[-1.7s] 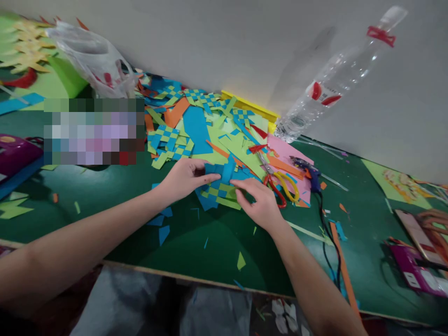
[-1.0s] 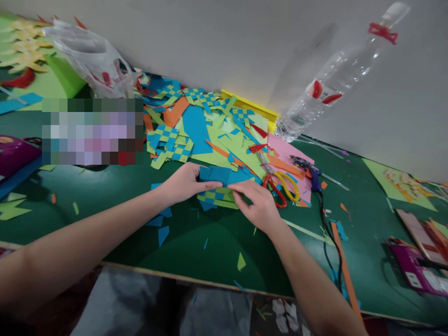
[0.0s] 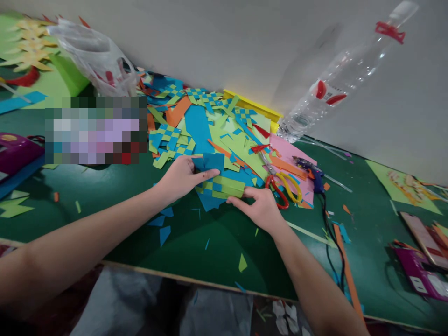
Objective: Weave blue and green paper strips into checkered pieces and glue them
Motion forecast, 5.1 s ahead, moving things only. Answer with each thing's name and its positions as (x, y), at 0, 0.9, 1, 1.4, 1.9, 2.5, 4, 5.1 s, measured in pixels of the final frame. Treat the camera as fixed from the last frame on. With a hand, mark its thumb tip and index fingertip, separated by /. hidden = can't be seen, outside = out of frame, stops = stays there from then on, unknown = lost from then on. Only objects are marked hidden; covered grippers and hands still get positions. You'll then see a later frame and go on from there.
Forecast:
blue and green woven paper piece: (218, 183) (217, 176) (217, 176) (217, 174) (221, 173) (223, 172) (223, 180) (221, 184)
right hand: (229, 199)/(231, 203) (234, 194)/(237, 199) (234, 194)/(238, 200) (234, 193)/(237, 200) (237, 191)/(241, 199) (237, 191)/(242, 181) (233, 194)/(244, 204) (236, 192)/(232, 190)

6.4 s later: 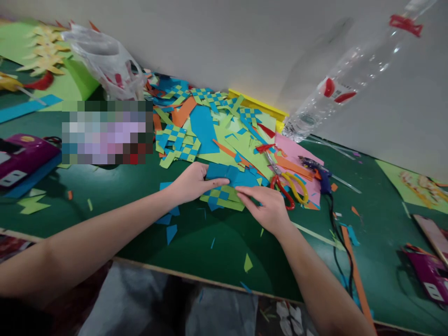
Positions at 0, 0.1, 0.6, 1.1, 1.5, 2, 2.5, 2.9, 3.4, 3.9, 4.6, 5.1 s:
blue and green woven paper piece: (224, 189) (225, 189) (227, 184) (233, 184) (238, 191) (236, 192) (234, 207) (235, 207) (233, 205) (228, 205) (227, 212) (227, 215)
long blue paper strip: hidden hidden hidden hidden hidden hidden (211, 183) (211, 183) (211, 183) (211, 183) (220, 181) (217, 178)
left hand: (228, 182)/(198, 181) (228, 182)/(198, 181) (229, 175)/(211, 182) (227, 182)/(203, 180) (232, 190)/(223, 190) (227, 183)/(227, 182) (228, 193)/(234, 185) (231, 195)/(234, 185) (230, 192)/(231, 183) (229, 188)/(231, 186) (214, 189)/(224, 180) (218, 189)/(223, 165)
right hand: (240, 195)/(235, 190) (241, 195)/(235, 190) (241, 191)/(240, 193) (244, 189)/(245, 183) (241, 190)/(249, 195) (242, 189)/(250, 196) (242, 189)/(243, 185) (247, 184)/(246, 189) (248, 182)/(249, 188) (244, 185)/(247, 191) (244, 189)/(243, 192) (243, 190)/(242, 193)

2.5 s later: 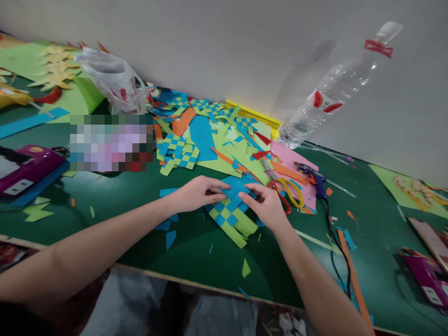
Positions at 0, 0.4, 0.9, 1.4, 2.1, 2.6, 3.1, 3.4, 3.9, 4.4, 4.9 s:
blue and green woven paper piece: (232, 212) (232, 212) (230, 210) (225, 210) (224, 216) (224, 219) (223, 218) (224, 219) (221, 207) (222, 209) (211, 203)
long blue paper strip: (209, 189) (209, 189) (209, 189) (209, 189) (218, 187) (215, 184) (212, 182) (212, 179) (210, 177) (196, 172) (196, 172)
left hand: (226, 198)/(231, 191) (228, 200)/(231, 190) (227, 197)/(228, 189) (226, 194)/(228, 192) (212, 195)/(221, 186) (216, 195)/(221, 172) (217, 188)/(222, 175) (212, 184)/(218, 175) (220, 184)/(224, 171) (227, 219)/(229, 182) (218, 209)/(225, 181)
right hand: (239, 194)/(240, 190) (243, 190)/(242, 194) (244, 188)/(246, 194) (241, 190)/(244, 197) (240, 195)/(240, 198) (239, 195)/(239, 198) (239, 195)/(239, 198) (238, 196)/(238, 200) (242, 189)/(242, 187) (240, 199)/(232, 196) (240, 202)/(235, 202)

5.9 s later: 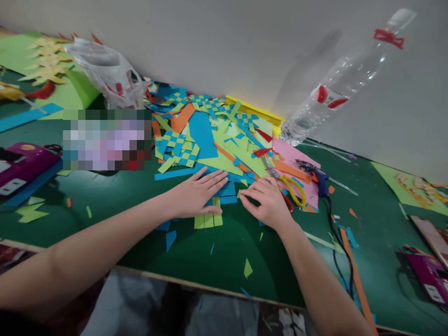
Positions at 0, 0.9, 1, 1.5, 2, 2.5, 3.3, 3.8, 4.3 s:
left hand: (223, 213)/(230, 181) (211, 213)/(227, 178) (213, 214)/(228, 178) (218, 213)/(230, 183) (219, 220)/(231, 183) (220, 219)/(233, 182) (220, 201)/(232, 179) (206, 228)/(210, 202) (200, 229)/(210, 204)
right hand: (241, 196)/(240, 196) (234, 205)/(228, 194) (234, 205)/(228, 195) (235, 204)/(230, 201) (236, 203)/(230, 201) (237, 202)/(232, 201) (322, 176)/(331, 170) (322, 182)/(326, 185) (328, 177)/(330, 177)

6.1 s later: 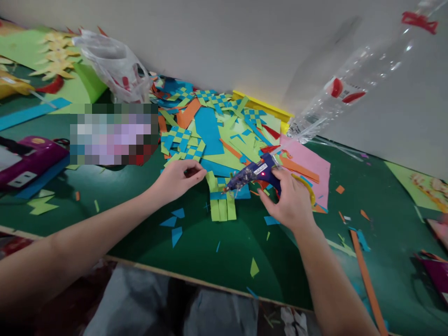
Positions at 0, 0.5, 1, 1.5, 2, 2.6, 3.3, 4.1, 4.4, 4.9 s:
dark blue hot glue gun: (256, 174) (247, 178) (245, 178) (245, 178) (243, 179) (242, 181) (245, 181) (316, 153) (310, 155) (336, 155)
left hand: (207, 172)/(200, 179) (205, 176)/(197, 183) (205, 175)/(196, 182) (202, 175)/(195, 181) (202, 175)/(194, 182) (202, 175)/(194, 182) (203, 176)/(194, 182) (210, 200)/(205, 207) (213, 210)/(204, 215) (212, 209)/(207, 209)
right hand: (260, 189)/(268, 171) (257, 192)/(261, 176) (257, 192)/(259, 178) (259, 191)/(262, 179) (259, 191)/(259, 181) (260, 193)/(258, 182) (254, 196)/(260, 182) (303, 172)/(327, 158) (300, 173)/(322, 160) (321, 170)/(346, 163)

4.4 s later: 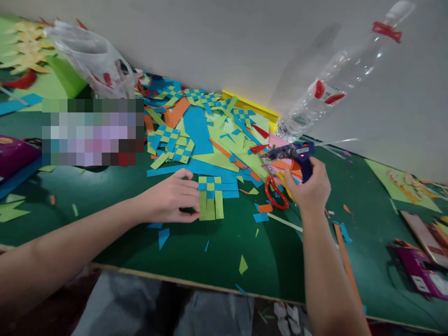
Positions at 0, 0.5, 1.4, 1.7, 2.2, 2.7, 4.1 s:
dark blue hot glue gun: (294, 153) (318, 153) (316, 169) stops
red and yellow handled scissors: (275, 181) (275, 181) (275, 181) (276, 177) (282, 171) (255, 186) (247, 194)
left hand: (201, 210)/(192, 214) (200, 208)/(195, 209) (198, 183)/(195, 187) (199, 180)/(199, 179) (199, 181)/(202, 179) (199, 182)/(203, 180) (203, 188)/(204, 182)
right hand: (286, 170)/(307, 157) (306, 168)/(328, 160) (312, 171)/(322, 168) (272, 185)/(283, 185) (279, 183)/(292, 178) (262, 196)/(261, 179) (251, 191)/(255, 185)

